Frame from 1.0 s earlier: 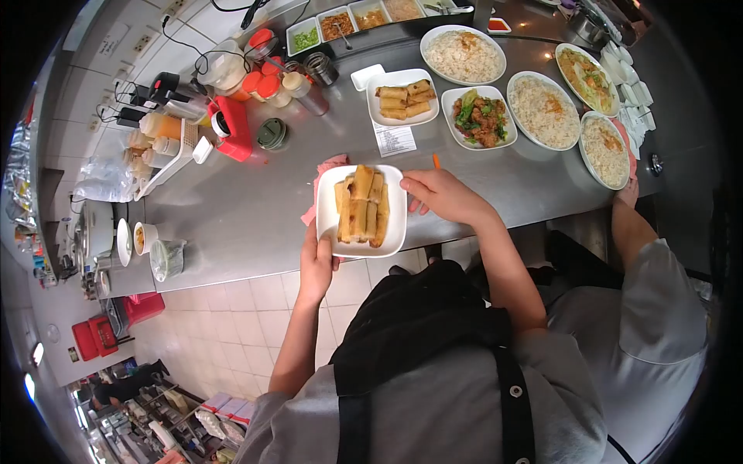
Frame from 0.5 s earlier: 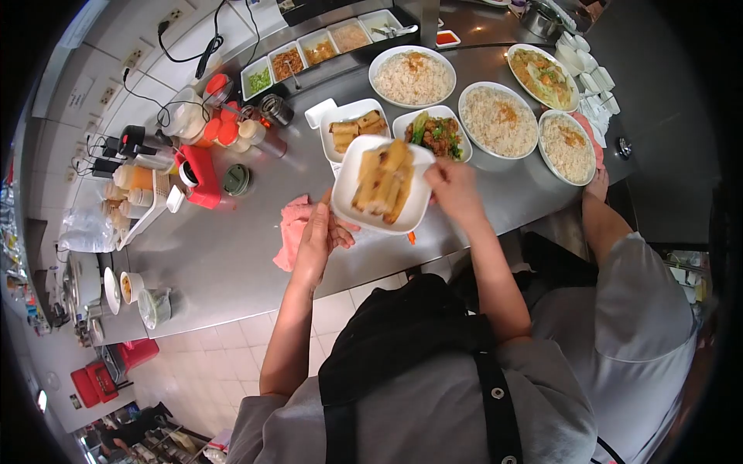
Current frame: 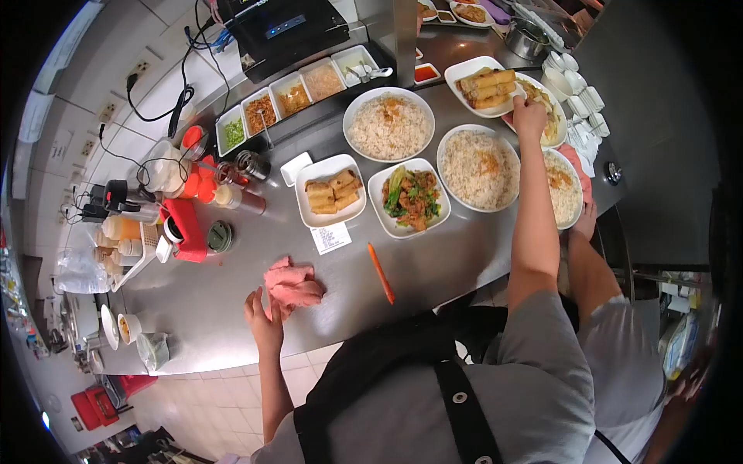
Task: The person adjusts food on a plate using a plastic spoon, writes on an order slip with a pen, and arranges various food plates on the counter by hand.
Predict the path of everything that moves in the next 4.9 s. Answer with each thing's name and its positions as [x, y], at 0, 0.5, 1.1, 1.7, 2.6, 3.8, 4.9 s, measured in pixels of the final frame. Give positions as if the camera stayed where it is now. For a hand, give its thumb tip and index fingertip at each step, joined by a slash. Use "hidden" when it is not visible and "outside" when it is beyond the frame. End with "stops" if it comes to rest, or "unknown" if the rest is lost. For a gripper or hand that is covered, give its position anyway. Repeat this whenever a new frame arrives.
white square plate of spring rolls: [484, 87] [458, 56] [452, 51] stops
white square plate of spring rolls: [331, 191] [331, 191] [330, 192] [338, 196] [519, 43] [493, 46] [493, 46]
pink cleaning cloth: [291, 287] [291, 287] [291, 287] [291, 287] [291, 287] [288, 285] [275, 307]
left hand: [277, 303]/[260, 289] [276, 277]/[269, 261] [310, 221]/[315, 219] [302, 230]/[310, 224] [281, 277]/[260, 260] [313, 278]/[290, 259] [277, 353]/[251, 342]
right hand: [516, 95]/[516, 107] [477, 65]/[480, 74] [462, 58]/[460, 63] [376, 157]/[378, 168] [545, 54]/[544, 63] [425, 182]/[417, 190] [449, 223]/[454, 237]

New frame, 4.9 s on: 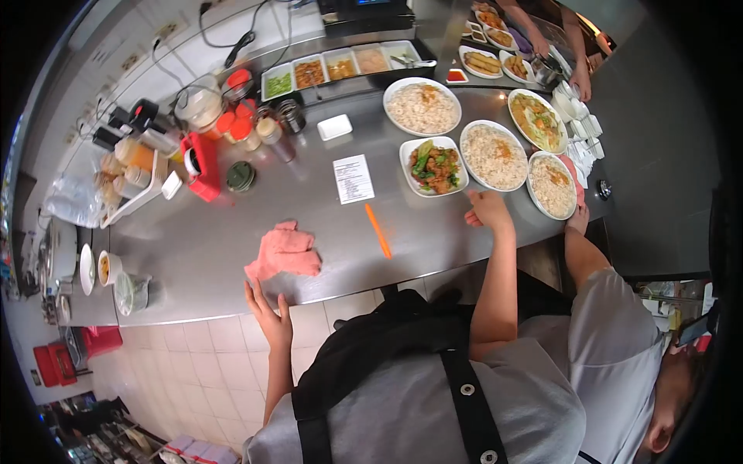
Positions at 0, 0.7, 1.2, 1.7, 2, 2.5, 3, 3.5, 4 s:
white square plate of stir-fried meat and greens: [433, 167] [436, 165] [458, 164] [499, 92] [486, 96] [483, 97] stops
pink cleaning cloth: [286, 253] [286, 253] [286, 253] [286, 253] [286, 253] [286, 253] [284, 254] [275, 258] [271, 202]
left hand: [282, 295]/[257, 278] [361, 248]/[360, 221] [363, 249]/[354, 220] [365, 250]/[354, 219] [364, 250]/[354, 218] [361, 253]/[353, 220] [277, 253]/[272, 241] [127, 316]/[132, 315] [152, 278]/[148, 272]
right hand: [469, 189]/[470, 205] [468, 175]/[458, 178] [490, 173]/[480, 176] [520, 108]/[513, 110] [505, 110]/[499, 112] [503, 109]/[500, 116] [500, 105]/[492, 100] [266, 256]/[258, 243] [247, 220]/[248, 197]

